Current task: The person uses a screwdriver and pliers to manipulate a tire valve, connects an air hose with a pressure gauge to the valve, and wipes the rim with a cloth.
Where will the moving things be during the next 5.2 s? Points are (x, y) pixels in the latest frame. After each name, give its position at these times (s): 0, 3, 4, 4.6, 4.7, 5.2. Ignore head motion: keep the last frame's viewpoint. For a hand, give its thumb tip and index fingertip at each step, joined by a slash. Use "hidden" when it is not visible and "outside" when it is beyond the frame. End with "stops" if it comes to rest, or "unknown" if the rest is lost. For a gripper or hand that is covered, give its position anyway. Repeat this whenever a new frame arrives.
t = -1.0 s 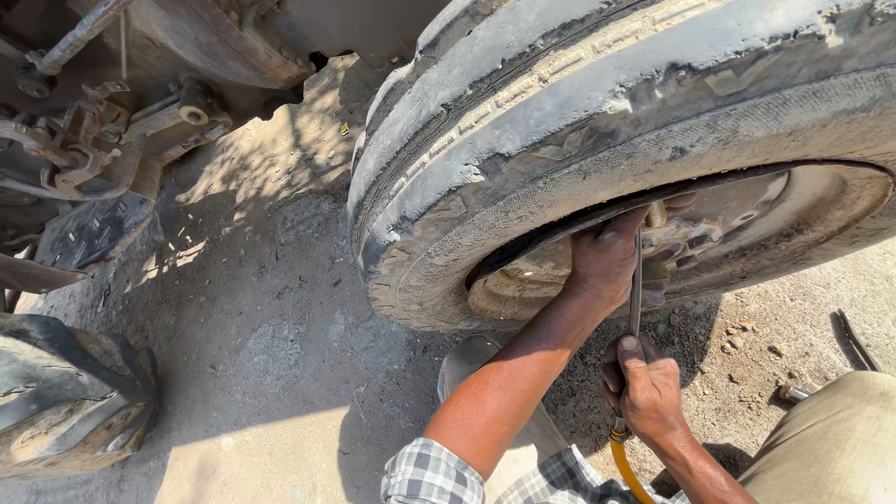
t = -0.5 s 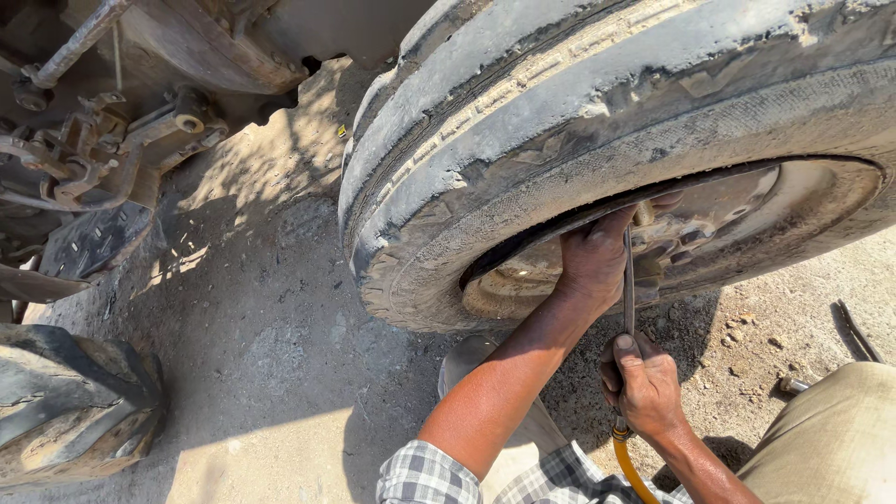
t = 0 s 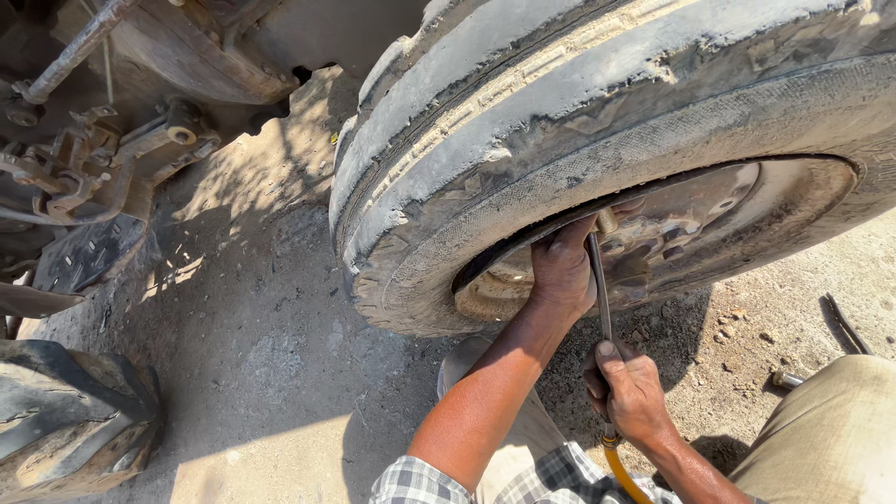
metal air chuck with black grip and yellow hose: (606, 329) hidden (647, 364) (634, 371) (644, 369) (658, 372)
left hand: (592, 209)/(604, 202) (543, 243)/(567, 226) (568, 226)/(601, 212) (571, 222)/(603, 222) (570, 224)/(601, 223) (592, 226)/(622, 234)
right hand: (605, 348)/(592, 377) (883, 339)/(840, 322) (650, 388)/(643, 410) (651, 388)/(635, 430) (664, 391)/(655, 434) (687, 419)/(663, 433)

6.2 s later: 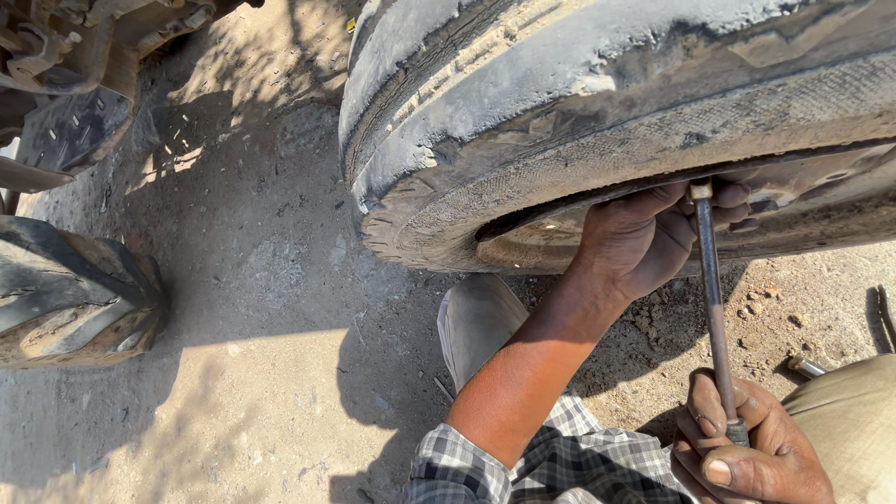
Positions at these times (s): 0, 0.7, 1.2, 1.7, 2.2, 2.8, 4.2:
metal air chuck with black grip and yellow hose: (718, 343) (721, 346) (718, 344) (727, 340) (725, 337) (739, 338) (752, 345)
left hand: (674, 185)/(693, 184) (681, 186)/(703, 184) (674, 188)/(705, 196) (664, 191)/(689, 197) (669, 181)/(697, 188) (668, 186)/(694, 184) (693, 174)/(709, 184)
right hand: (711, 456)/(721, 428) (711, 457)/(721, 432) (714, 448)/(721, 425) (721, 444)/(730, 428) (741, 407)/(715, 416) (751, 408)/(722, 409) (773, 417)/(725, 368)

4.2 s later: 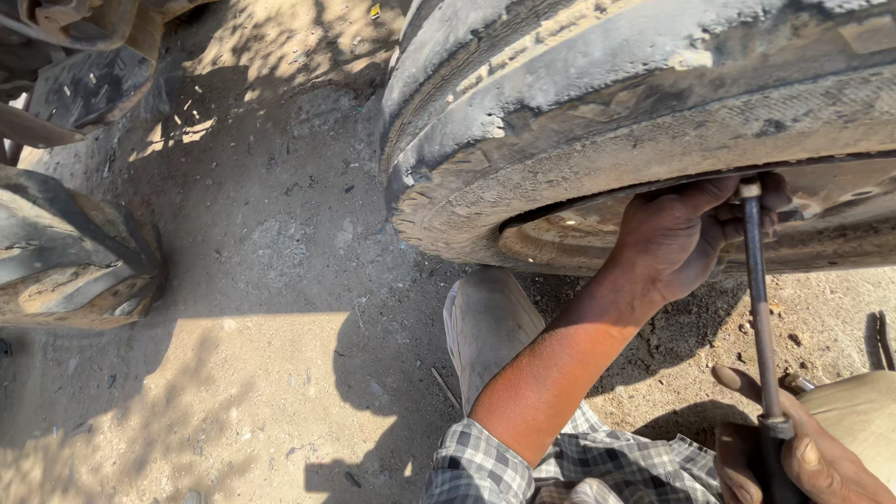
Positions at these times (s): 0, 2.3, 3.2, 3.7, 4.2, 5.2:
metal air chuck with black grip and yellow hose: (764, 350) (797, 331) (770, 323) (769, 326) (765, 329) (790, 336)
left hand: (725, 177)/(740, 188) (653, 74)/(627, 31) (765, 161)/(770, 182) (763, 154)/(767, 177) (794, 156)/(788, 172) (799, 156)/(790, 173)
right hand: (778, 421)/(728, 373) (800, 451)/(812, 364) (766, 434)/(780, 361) (783, 435)/(779, 363) (763, 438)/(777, 363) (793, 440)/(808, 369)

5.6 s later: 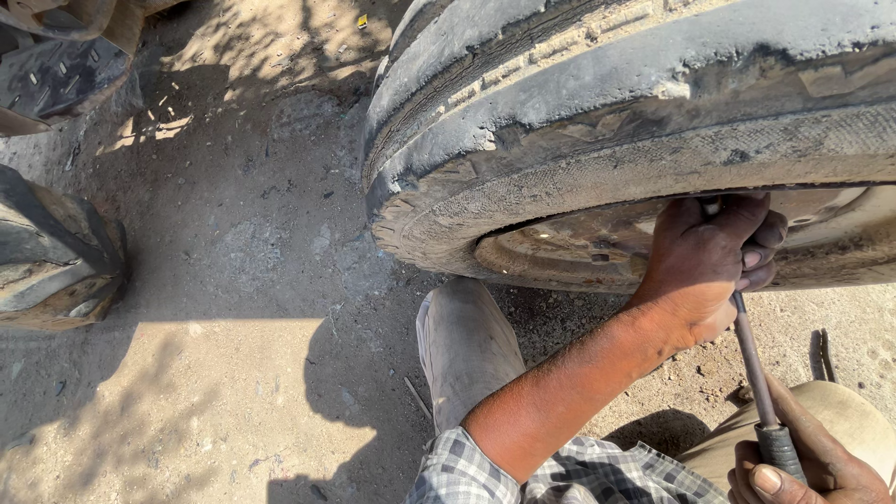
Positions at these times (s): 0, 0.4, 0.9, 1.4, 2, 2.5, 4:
metal air chuck with black grip and yellow hose: (752, 367) (754, 366) (753, 367) (757, 368) (763, 374) (733, 367) (716, 370)
left hand: (767, 197)/(752, 223) (767, 199)/(754, 218) (770, 202)/(757, 217) (769, 203)/(764, 221) (773, 201)/(767, 224) (760, 195)/(752, 204) (704, 203)/(707, 214)
right hand: (753, 461)/(770, 397) (758, 460)/(778, 400) (758, 463)/(775, 402) (755, 465)/(778, 409) (756, 468)/(777, 406) (729, 462)/(739, 394) (724, 452)/(701, 378)

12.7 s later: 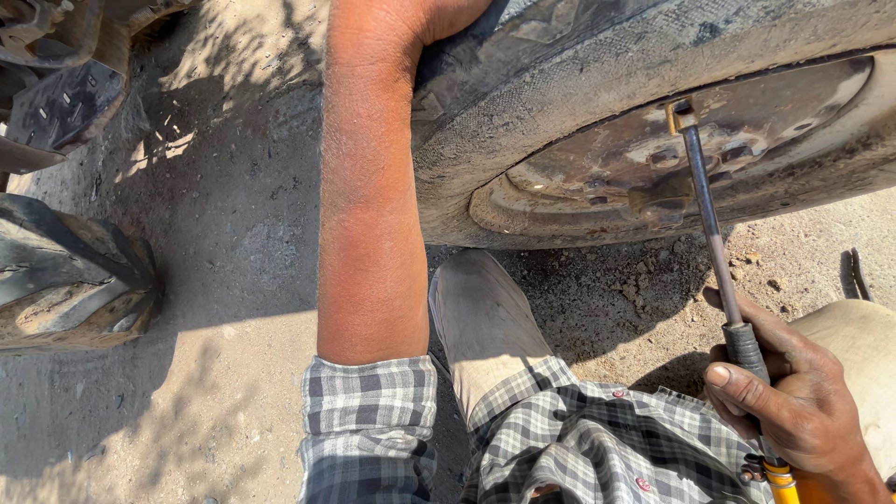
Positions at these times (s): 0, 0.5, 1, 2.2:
metal air chuck with black grip and yellow hose: (725, 287) (729, 291) (755, 320) (696, 350)
worn ribbed tractor tire on metal rim: (651, 95) (651, 95) hidden (751, 94)
right hand: (718, 372)/(713, 300) (718, 373)/(715, 300) (761, 380)/(745, 339) (728, 378)/(682, 366)

